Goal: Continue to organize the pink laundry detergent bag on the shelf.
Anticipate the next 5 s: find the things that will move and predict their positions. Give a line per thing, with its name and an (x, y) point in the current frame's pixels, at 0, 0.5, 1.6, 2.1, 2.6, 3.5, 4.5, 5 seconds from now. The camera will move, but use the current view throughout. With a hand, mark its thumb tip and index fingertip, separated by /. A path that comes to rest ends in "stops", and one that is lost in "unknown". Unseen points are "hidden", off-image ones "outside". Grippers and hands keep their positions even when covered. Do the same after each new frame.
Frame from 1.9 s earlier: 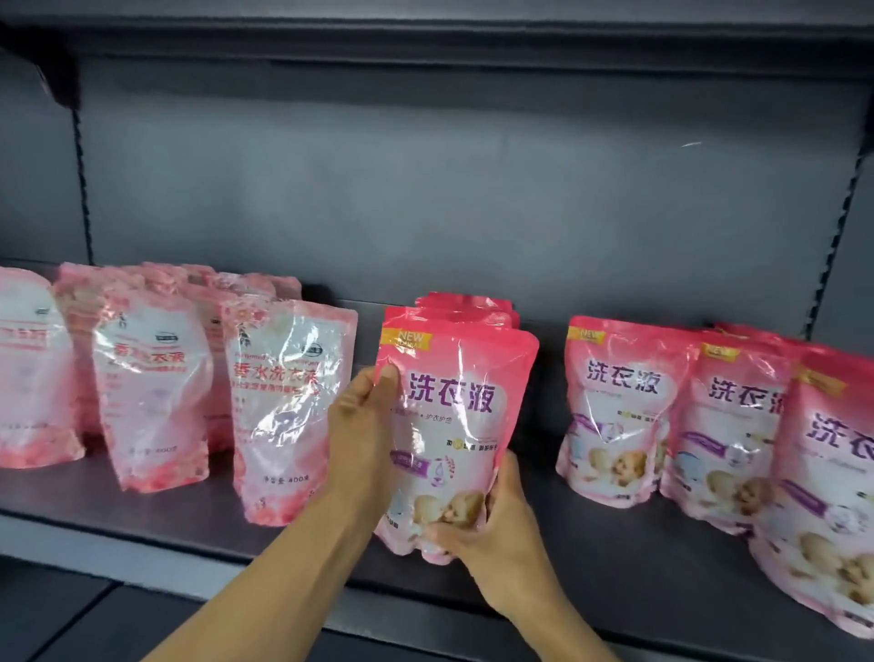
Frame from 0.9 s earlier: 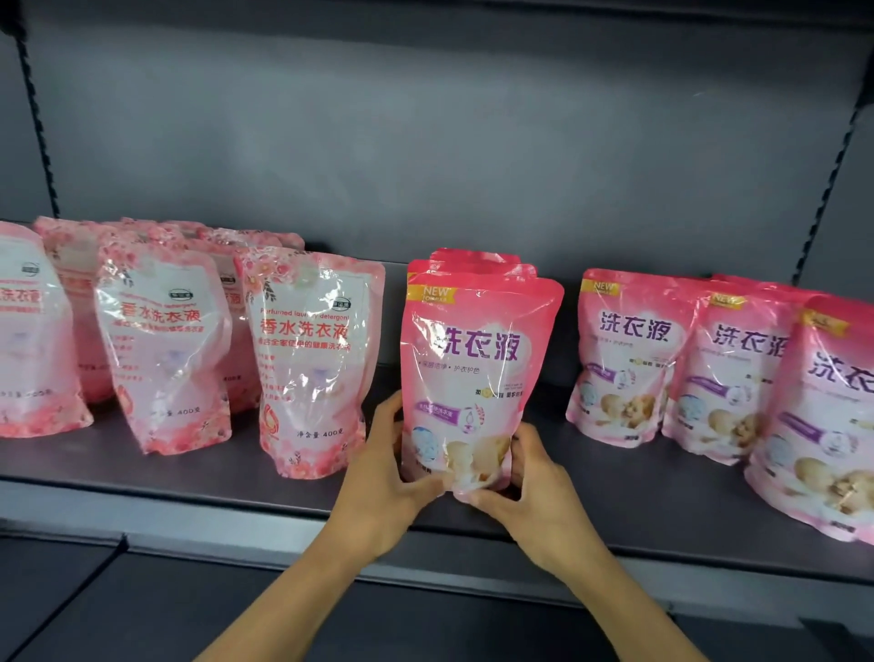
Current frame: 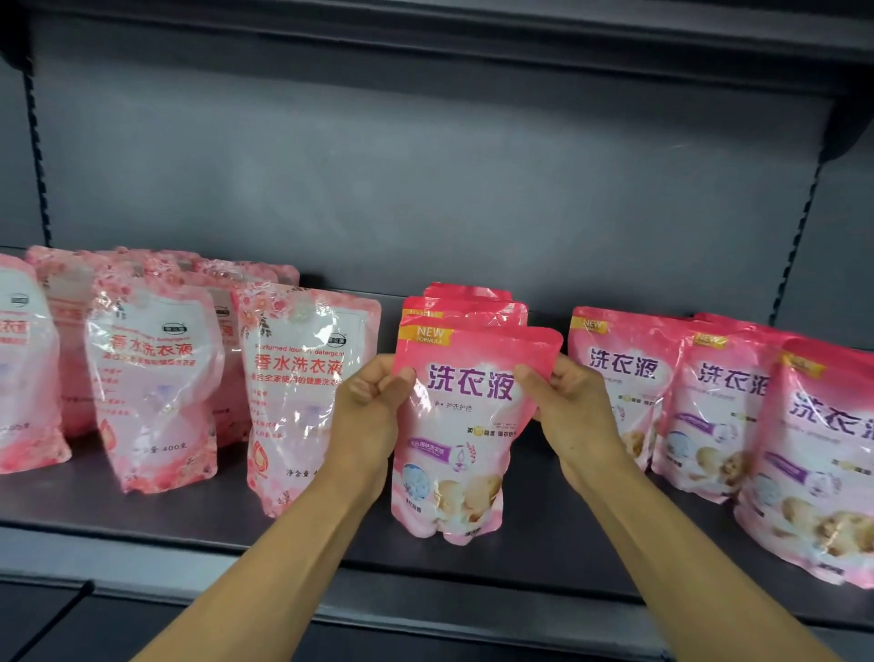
pink laundry detergent pouch: (625, 386) (625, 386) (625, 386) (625, 386) (631, 391) (573, 362) (583, 356) (609, 358)
pink laundry detergent pouch: (718, 410) (718, 410) (718, 410) (718, 410) (718, 410) (718, 410) (718, 410) (651, 381)
left hand: (414, 372)/(428, 376) (425, 301)/(440, 319) (454, 537)/(406, 432) (601, 530)/(600, 452) (654, 463)/(561, 382) (580, 421)/(515, 381) (572, 419)/(516, 374) (587, 425)/(551, 388)
right hand: (516, 368)/(507, 355) (539, 334)/(510, 358) (494, 519)/(480, 497) (672, 487)/(688, 449) (656, 383)/(668, 352) (598, 327)/(594, 324) (659, 309)/(657, 280) (680, 315)/(669, 324)

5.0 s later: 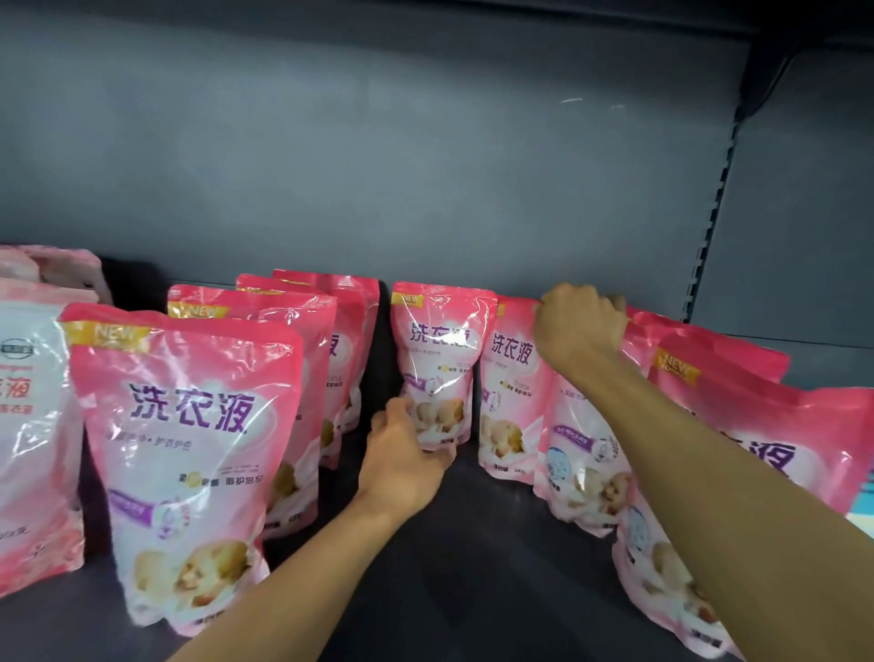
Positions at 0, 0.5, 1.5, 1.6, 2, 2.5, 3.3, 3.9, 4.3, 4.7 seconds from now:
pink laundry detergent pouch: (440, 363) (435, 290) stops
pink laundry detergent pouch: (516, 389) (500, 387) (440, 389) stops
left hand: (450, 443)/(416, 398) (491, 511)/(434, 425) (466, 475)/(400, 391) (460, 469)/(398, 386) (456, 467)/(395, 381) (459, 475)/(401, 392) (412, 452)/(413, 432) (373, 442)/(391, 448) (374, 435)/(391, 446) (378, 448)/(397, 443)
right hand: (559, 306)/(552, 317) (524, 247)/(520, 281) (466, 305)/(479, 281) (447, 291)/(451, 285) (410, 297)/(405, 306) (472, 251)/(466, 244) (483, 417)/(473, 416) (491, 450)/(491, 467) (485, 452)/(482, 467) (490, 455)/(481, 467)

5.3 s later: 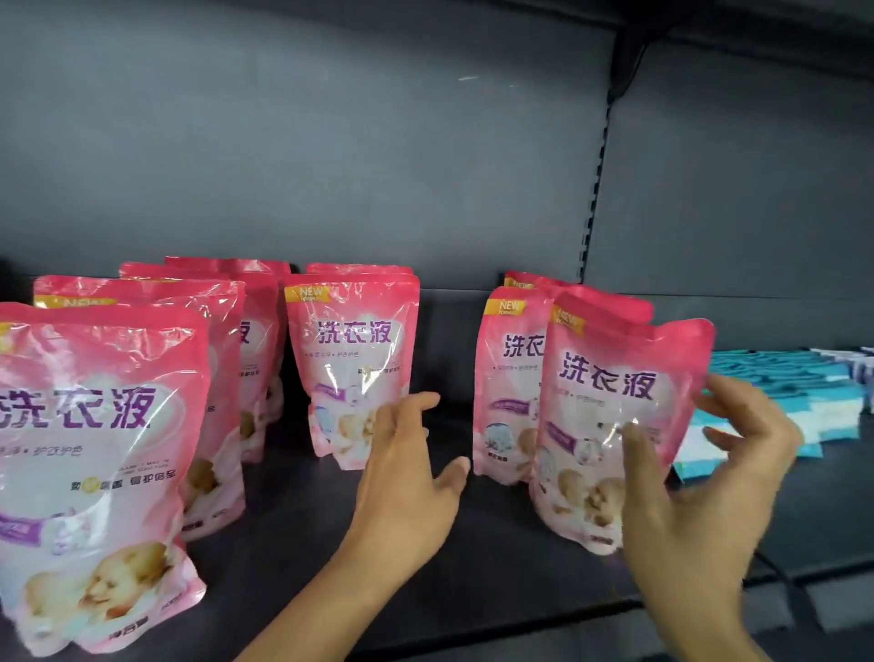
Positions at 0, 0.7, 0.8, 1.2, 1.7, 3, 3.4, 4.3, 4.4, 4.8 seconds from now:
pink laundry detergent pouch: (610, 420) (514, 414) (468, 408) (382, 403) (370, 408) (359, 400) (364, 401) (354, 400) (354, 399) (344, 288)
left hand: (461, 451)/(440, 385) (461, 398)/(449, 374) (411, 366)/(414, 362) (302, 357)/(314, 351) (391, 453)/(319, 397) (378, 513)/(297, 413) (382, 515)/(307, 414) (360, 512)/(297, 419) (360, 511)/(297, 420) (459, 501)/(424, 385)
right hand: (629, 425)/(695, 373) (566, 325)/(543, 344) (521, 321)/(496, 334) (434, 327)/(413, 365) (407, 364)/(404, 363) (403, 315)/(416, 342) (390, 497)/(388, 449) (388, 498)/(390, 437) (388, 499)/(389, 437) (534, 398)/(557, 347)

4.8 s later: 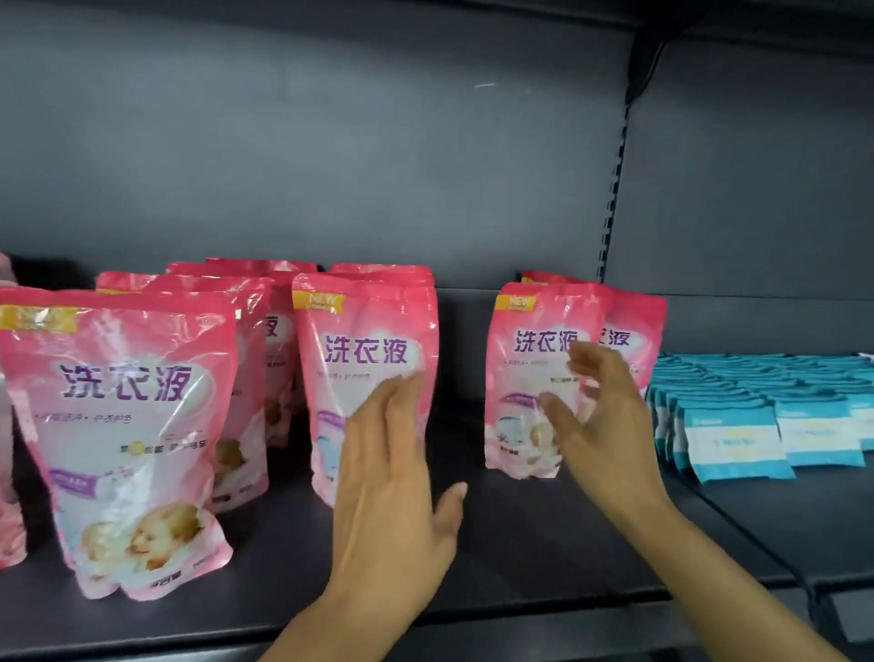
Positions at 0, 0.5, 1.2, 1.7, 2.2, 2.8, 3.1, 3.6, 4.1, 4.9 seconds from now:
pink laundry detergent pouch: (539, 378) (542, 377) (414, 424) (372, 429) (361, 423) (370, 422) (370, 417) (369, 421) (364, 426) (364, 426)
pink laundry detergent pouch: (628, 355) (628, 355) (628, 355) (628, 355) (628, 355) (628, 355) (628, 355) (628, 355) (628, 355) (601, 364)
left hand: (462, 486)/(427, 372) (567, 464)/(495, 380) (484, 546)/(334, 422) (409, 542)/(262, 440) (394, 553)/(257, 443) (277, 559)/(300, 503) (264, 546)/(286, 526) (268, 547)/(288, 516) (432, 533)/(423, 448) (605, 424)/(549, 375)
right hand: (540, 391)/(563, 342) (552, 294)/(559, 303) (406, 267)/(434, 303) (344, 287)/(366, 312) (303, 282)/(348, 307) (420, 496)/(405, 496) (426, 496)/(421, 516) (426, 500)/(420, 521) (514, 491)/(517, 444) (625, 298)/(620, 306)

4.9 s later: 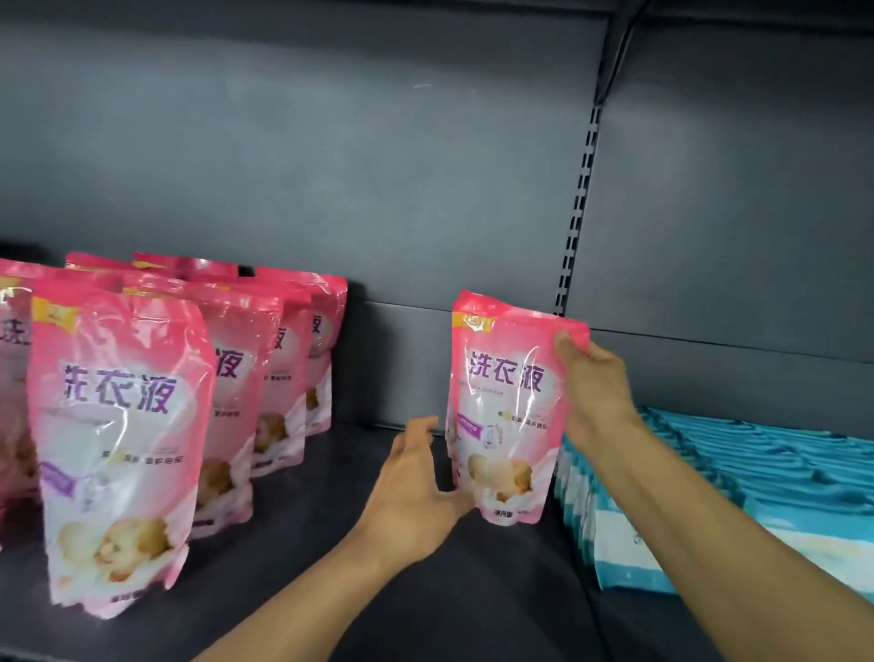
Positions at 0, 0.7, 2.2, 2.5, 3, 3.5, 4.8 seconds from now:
pink laundry detergent pouch: (511, 410) (369, 418) (371, 414) (367, 411) (379, 309) stops
pink laundry detergent pouch: (468, 303) (468, 303) (487, 380) (525, 414) (430, 484) (294, 494) (323, 480)
left hand: (488, 484)/(444, 413) (405, 514)/(313, 400) (393, 514)/(325, 407) (395, 516)/(323, 410) (362, 616)/(278, 448) (345, 661)/(278, 465) (342, 650)/(279, 471)
right hand: (549, 333)/(536, 342) (429, 314)/(419, 327) (515, 352)/(507, 366) (561, 357)/(548, 373) (518, 392)/(500, 420) (393, 418)/(363, 434) (414, 378)/(403, 422)

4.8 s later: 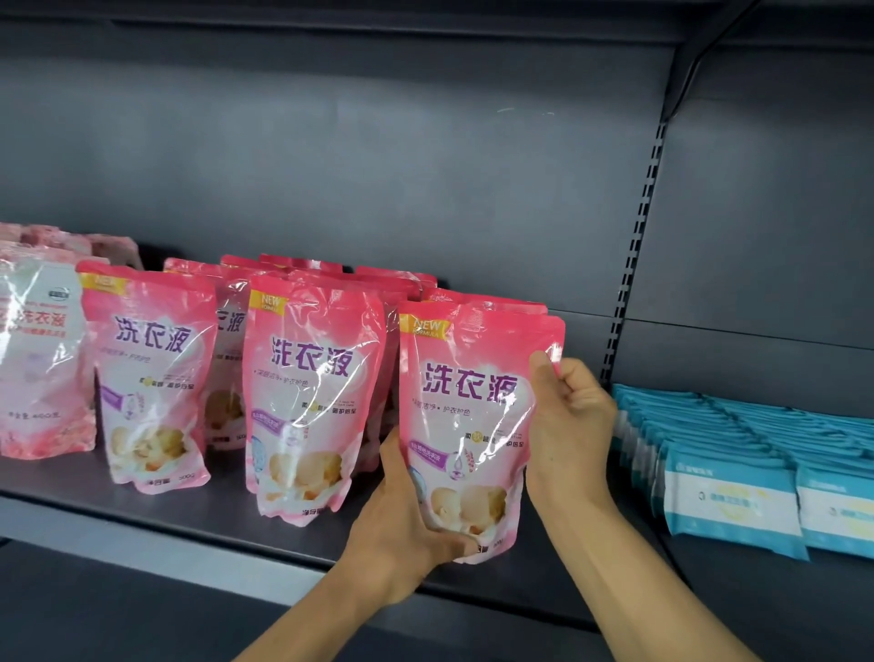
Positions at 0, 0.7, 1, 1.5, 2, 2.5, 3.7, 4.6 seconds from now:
pink laundry detergent pouch: (396, 293) (396, 293) (396, 293) (396, 293) (396, 293) (360, 278) (359, 294) (351, 275)
pink laundry detergent pouch: (386, 369) (386, 369) (386, 369) (386, 369) (386, 369) (386, 369) (386, 369) (342, 286)
left hand: (483, 552)/(421, 425) (499, 473)/(422, 381) (458, 546)/(409, 425) (449, 543)/(410, 432) (346, 392)/(350, 316) (308, 261)/(329, 250) (317, 293)/(341, 279) (328, 280)/(295, 279)
right hand: (535, 353)/(530, 385) (531, 344)/(538, 340) (518, 470)/(513, 436) (498, 513)/(497, 499) (489, 340)/(501, 274) (404, 281)/(386, 273) (391, 304)/(389, 300) (404, 292)/(410, 302)

